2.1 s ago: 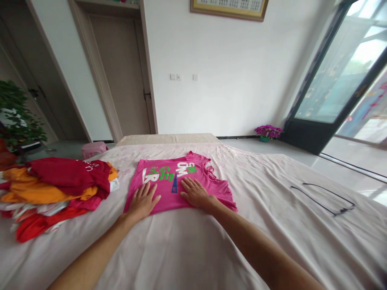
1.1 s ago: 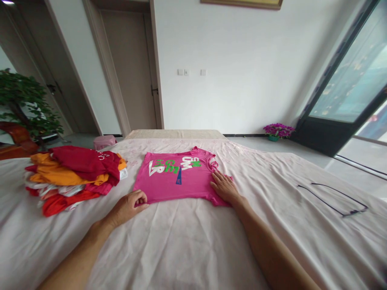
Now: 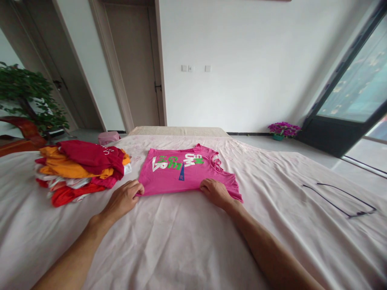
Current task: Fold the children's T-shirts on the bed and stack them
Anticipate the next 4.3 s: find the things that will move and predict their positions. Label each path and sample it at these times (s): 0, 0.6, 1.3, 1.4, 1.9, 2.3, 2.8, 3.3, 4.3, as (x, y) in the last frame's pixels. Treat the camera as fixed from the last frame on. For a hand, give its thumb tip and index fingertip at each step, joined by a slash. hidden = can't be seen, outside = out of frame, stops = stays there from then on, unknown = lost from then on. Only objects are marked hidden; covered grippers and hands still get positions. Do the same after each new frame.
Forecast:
pink printed T-shirt: (181, 172) (183, 174) (183, 174) (184, 174) (181, 178) (182, 177) (184, 180) (183, 177) (188, 179)
left hand: (133, 197)/(141, 195) (129, 198)/(133, 201) (156, 189)/(158, 183) (157, 176)/(159, 176) (160, 177)/(161, 168) (150, 167)/(151, 159) (157, 159)/(164, 158) (151, 169)/(148, 171) (206, 193)/(211, 194)
right hand: (202, 188)/(201, 190) (201, 185)/(198, 177) (211, 186)/(206, 179) (213, 165)/(210, 166) (200, 149)/(197, 147) (196, 157)/(197, 159) (202, 157)/(202, 149) (221, 170)/(216, 164) (240, 180)/(229, 178)

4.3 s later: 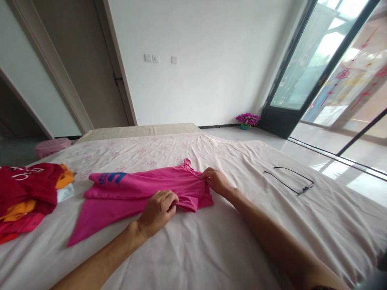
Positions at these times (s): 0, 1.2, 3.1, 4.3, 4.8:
pink printed T-shirt: (151, 190) (147, 192) (145, 176) (145, 175) (142, 175)
left hand: (172, 204)/(177, 204) (101, 188)/(95, 192) (95, 167)/(87, 164) (125, 199)/(129, 185) (162, 198)/(172, 188)
right hand: (209, 179)/(199, 178) (180, 197)/(177, 199) (179, 151)/(182, 150) (181, 197)/(173, 187) (204, 185)/(189, 181)

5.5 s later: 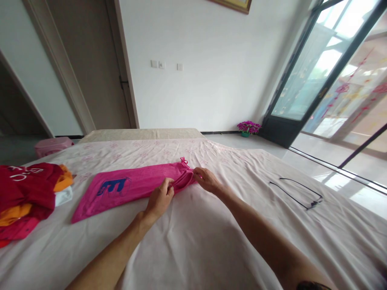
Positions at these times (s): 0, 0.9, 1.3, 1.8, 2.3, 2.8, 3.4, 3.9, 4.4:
pink printed T-shirt: (140, 184) (139, 182) (140, 183) (139, 183) (142, 180) (148, 181) (145, 182) (146, 181) (158, 179)
left hand: (171, 187)/(174, 182) (176, 187)/(180, 180) (167, 186)/(169, 179) (175, 192)/(178, 182) (167, 185)/(170, 178) (138, 180)/(139, 171) (92, 184)/(87, 184) (105, 184)/(102, 186) (147, 166)/(142, 166)
right hand: (194, 175)/(192, 177) (187, 165)/(186, 167) (178, 178)/(176, 170) (179, 179)/(173, 177) (174, 183)/(171, 173) (174, 184)/(170, 173) (173, 185)/(170, 174) (173, 184)/(171, 173) (173, 183)/(170, 176)

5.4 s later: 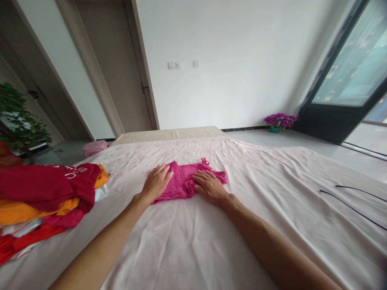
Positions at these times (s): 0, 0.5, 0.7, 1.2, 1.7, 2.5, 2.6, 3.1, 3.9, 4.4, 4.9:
pink printed T-shirt: (183, 180) (187, 178) (186, 181) (188, 180) (202, 177) (198, 178) (200, 178) (202, 172) (199, 177) stops
left hand: (172, 172)/(170, 166) (185, 186)/(186, 176) (168, 182)/(168, 173) (170, 175)/(169, 172) (203, 174)/(200, 167) (190, 171)/(190, 169) (197, 170)/(198, 167) (206, 180)/(211, 174) (209, 220)/(215, 203) (136, 202)/(136, 190) (135, 203)/(139, 193)
right hand: (195, 186)/(191, 177) (194, 186)/(191, 176) (195, 185)/(192, 177) (196, 180)/(197, 188) (208, 163)/(203, 172) (206, 176)/(206, 181) (207, 175)/(205, 180) (208, 169)/(205, 167) (202, 174)/(199, 166) (209, 167)/(213, 169) (204, 171)/(208, 173)

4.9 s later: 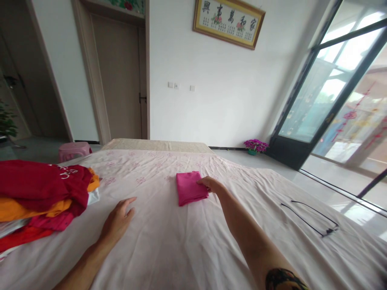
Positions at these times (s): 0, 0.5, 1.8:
pink printed T-shirt: (191, 187) (194, 155) (188, 189)
left hand: (132, 207)/(135, 198) (133, 208)/(138, 200) (184, 191)/(185, 188)
right hand: (195, 182)/(199, 183) (195, 162)/(192, 160) (196, 191)/(192, 190)

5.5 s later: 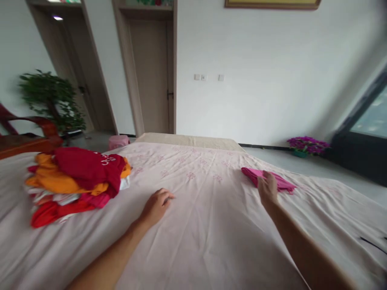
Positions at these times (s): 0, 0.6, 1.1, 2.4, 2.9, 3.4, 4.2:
dark red T-shirt with white lettering: (91, 166) (91, 166) (91, 166) (91, 166) (93, 168) (145, 158) (163, 182)
left hand: (167, 200)/(174, 199) (168, 202)/(171, 191) (159, 218)/(161, 202) (110, 195)/(125, 185) (75, 160)/(80, 161) (152, 127)/(155, 124) (137, 190)/(139, 189)

